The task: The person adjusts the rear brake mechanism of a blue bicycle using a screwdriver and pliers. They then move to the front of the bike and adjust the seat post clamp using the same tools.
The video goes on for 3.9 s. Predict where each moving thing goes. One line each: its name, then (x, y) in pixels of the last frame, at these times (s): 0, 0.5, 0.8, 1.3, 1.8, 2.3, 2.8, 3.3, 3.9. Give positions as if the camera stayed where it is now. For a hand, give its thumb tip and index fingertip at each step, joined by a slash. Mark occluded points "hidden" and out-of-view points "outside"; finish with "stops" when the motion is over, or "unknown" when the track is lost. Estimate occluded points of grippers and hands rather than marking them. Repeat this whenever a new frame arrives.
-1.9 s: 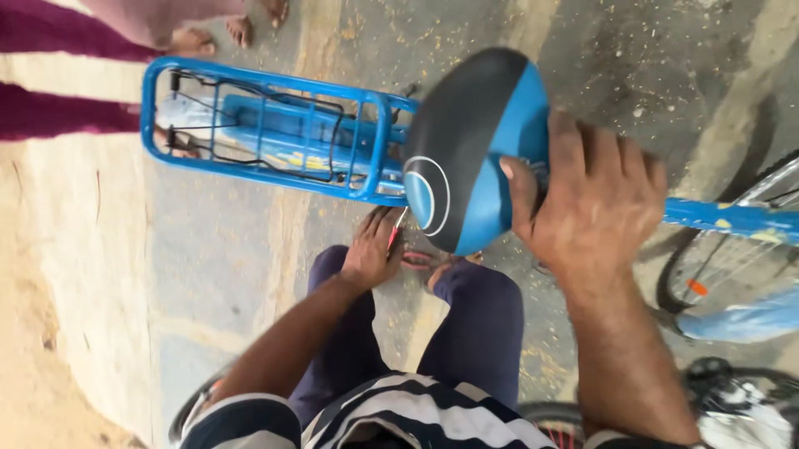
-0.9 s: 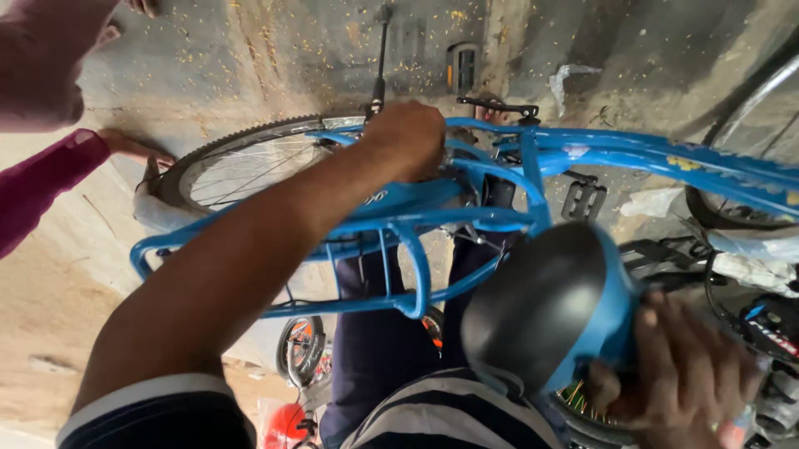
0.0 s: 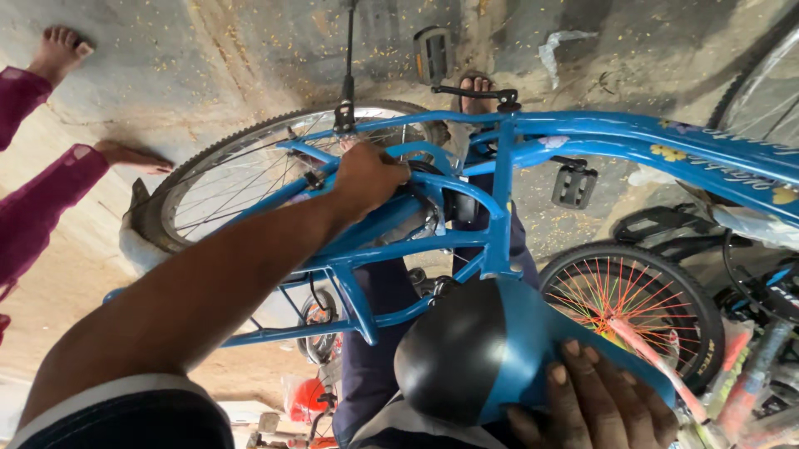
blue bicycle: (502, 181) (513, 178) (507, 183) (507, 194) (526, 406) (441, 251) (467, 235) (474, 173) (497, 176)
red-handled pliers: (427, 186) (427, 186) (427, 186) (427, 186) (427, 186) (427, 186) (427, 186) (427, 186) (466, 182)
left hand: (405, 171)/(397, 172) (406, 170)/(399, 172) (405, 173)/(400, 170) (399, 169)/(406, 157) (305, 339)/(312, 320) (417, 246)/(404, 235) (393, 206)/(371, 198) (354, 222)/(317, 230) (391, 173)/(375, 168)
right hand: (522, 397)/(563, 366) (513, 398)/(558, 354) (522, 397)/(561, 352) (535, 383)/(577, 327) (526, 396)/(571, 360) (518, 345)/(556, 357) (465, 262)/(471, 242) (428, 196)/(417, 179) (464, 195)/(450, 175)

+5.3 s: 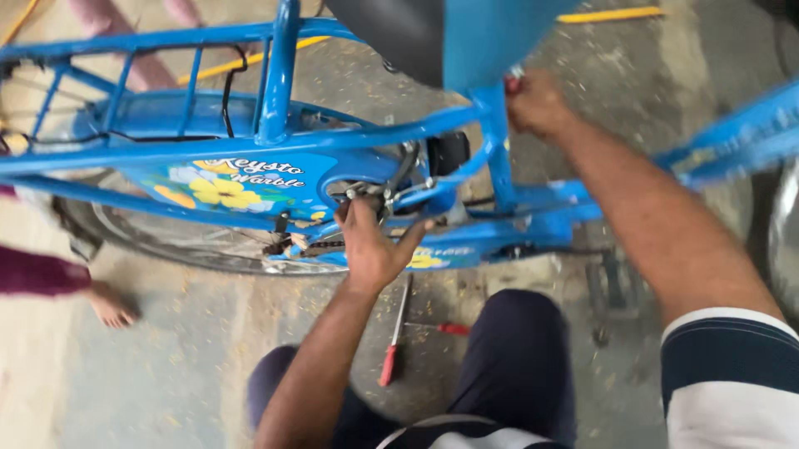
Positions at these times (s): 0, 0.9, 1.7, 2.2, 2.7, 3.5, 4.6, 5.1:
red-handled pliers: (513, 85) hidden hidden (467, 96) (641, 315) (432, 380) stops
red-handled reversible screwdriver: (443, 328) (443, 328) (443, 328) (443, 328) (443, 328) (461, 334) (570, 397) (465, 357)
left hand: (425, 224)/(381, 200) (429, 237)/(382, 206) (425, 232)/(382, 207) (428, 226)/(388, 205) (413, 227)/(389, 204) (400, 235)/(355, 205) (332, 317)/(347, 312) (431, 338)/(428, 319)
right hand: (476, 92)/(477, 82) (411, 141)/(409, 133) (418, 140)/(420, 131) (441, 102)/(448, 94) (604, 322)/(603, 301) (427, 355)/(437, 323) (535, 408)/(542, 379) (475, 391)/(479, 359)

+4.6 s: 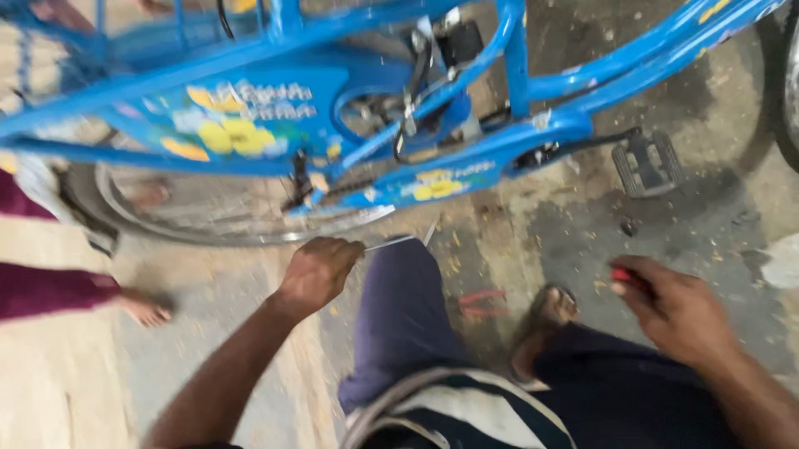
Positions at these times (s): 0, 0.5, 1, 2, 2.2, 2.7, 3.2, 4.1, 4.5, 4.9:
red-handled reversible screwdriver: (621, 276) (510, 265) (507, 269) (490, 174) (456, 182) (432, 178) (421, 184) (424, 178) (430, 187) (425, 195)
left hand: (367, 258)/(381, 250) (472, 250)/(465, 234) (479, 261)/(476, 244) (421, 151)/(389, 123) (417, 142)/(388, 112) (405, 141)/(367, 124) (400, 142)/(357, 125) (407, 144)/(373, 122) (409, 144)/(372, 122) (410, 138)/(379, 114)
right hand: (586, 295)/(588, 268) (527, 290)/(524, 260) (529, 289)/(518, 266) (499, 199)/(505, 176) (458, 199)/(464, 178) (441, 193)/(443, 170) (435, 195)/(429, 175) (438, 193)/(438, 174) (433, 199)/(436, 183) (444, 192)/(427, 190)

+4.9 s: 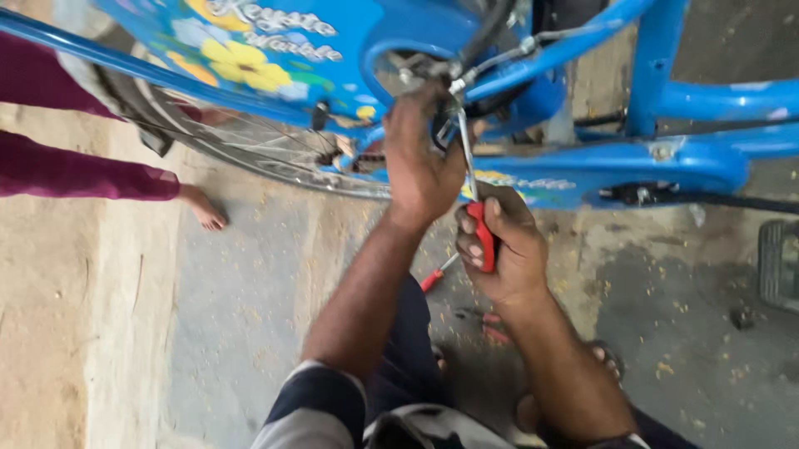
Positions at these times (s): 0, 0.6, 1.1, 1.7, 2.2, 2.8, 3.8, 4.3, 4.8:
red-handled reversible screwdriver: (474, 200) (483, 188) (484, 186) (486, 189) (490, 188) (486, 184) (486, 190) (497, 193) (480, 198)
left hand: (477, 124)/(443, 84) (456, 130)/(444, 87) (452, 133)/(445, 91) (452, 131)/(447, 91) (452, 129)/(446, 92) (451, 127)/(449, 92) (456, 132)/(446, 91) (454, 132)/(440, 87) (476, 126)/(444, 84)
right hand: (498, 204)/(481, 193) (496, 208)/(493, 183) (490, 198)/(489, 180) (487, 197)/(501, 179) (488, 207)/(500, 188) (489, 202)/(501, 186) (482, 214)/(495, 193) (503, 211)/(512, 189) (500, 198)/(490, 184)

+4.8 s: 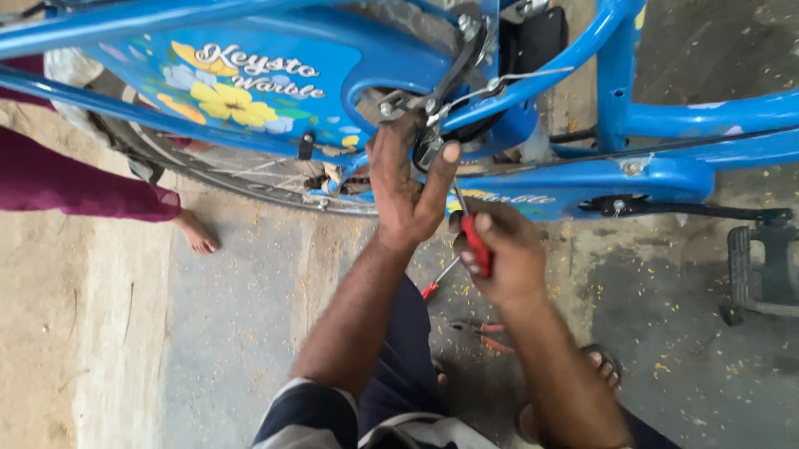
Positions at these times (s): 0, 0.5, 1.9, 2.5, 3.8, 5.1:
red-handled reversible screwdriver: (466, 216) (478, 203) (486, 196) (493, 190) (481, 188) (495, 188)
left hand: (455, 150)/(423, 113) (446, 143)/(431, 118) (447, 145)/(435, 115) (433, 142)/(425, 111) (413, 130)/(425, 111) (412, 136)/(423, 108)
right hand: (484, 215)/(474, 202) (472, 223)/(483, 200) (489, 215)/(496, 187) (491, 210)/(502, 184) (471, 205)/(488, 181) (473, 205)/(497, 186)

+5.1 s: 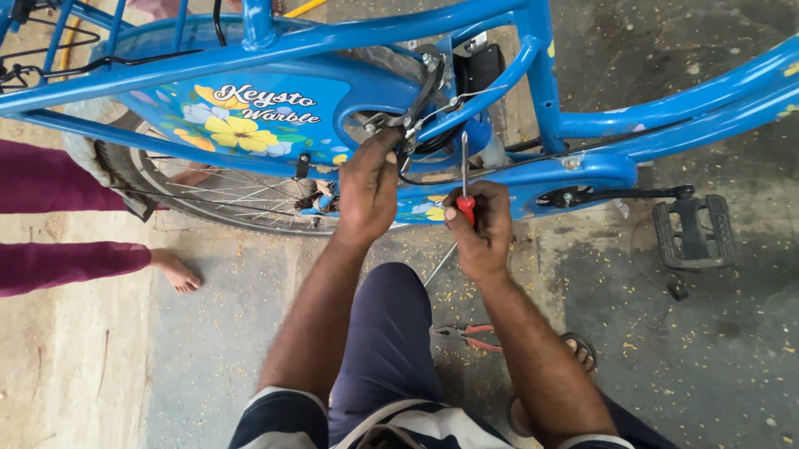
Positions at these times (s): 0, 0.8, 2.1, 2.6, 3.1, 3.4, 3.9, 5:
red-handled pliers: (468, 334) (468, 334) (468, 334) (468, 334) (468, 334) (468, 334) (468, 334) (479, 346)
red-handled reversible screwdriver: (464, 191) (423, 147) (419, 165) (413, 160) (457, 203) (481, 277) (503, 306) (503, 306)
left hand: (390, 154)/(398, 131) (418, 153)/(409, 132) (414, 163)/(411, 135) (407, 137)/(409, 129) (385, 165)/(386, 158) (444, 239)/(448, 233) (436, 223)/(427, 210) (446, 159)/(411, 96)
right hand: (448, 209)/(466, 191) (427, 160)/(426, 134) (438, 193)/(429, 130) (420, 197)/(417, 137) (444, 202)/(450, 175) (474, 274)/(479, 268) (428, 281)/(431, 249) (462, 319)/(461, 300)

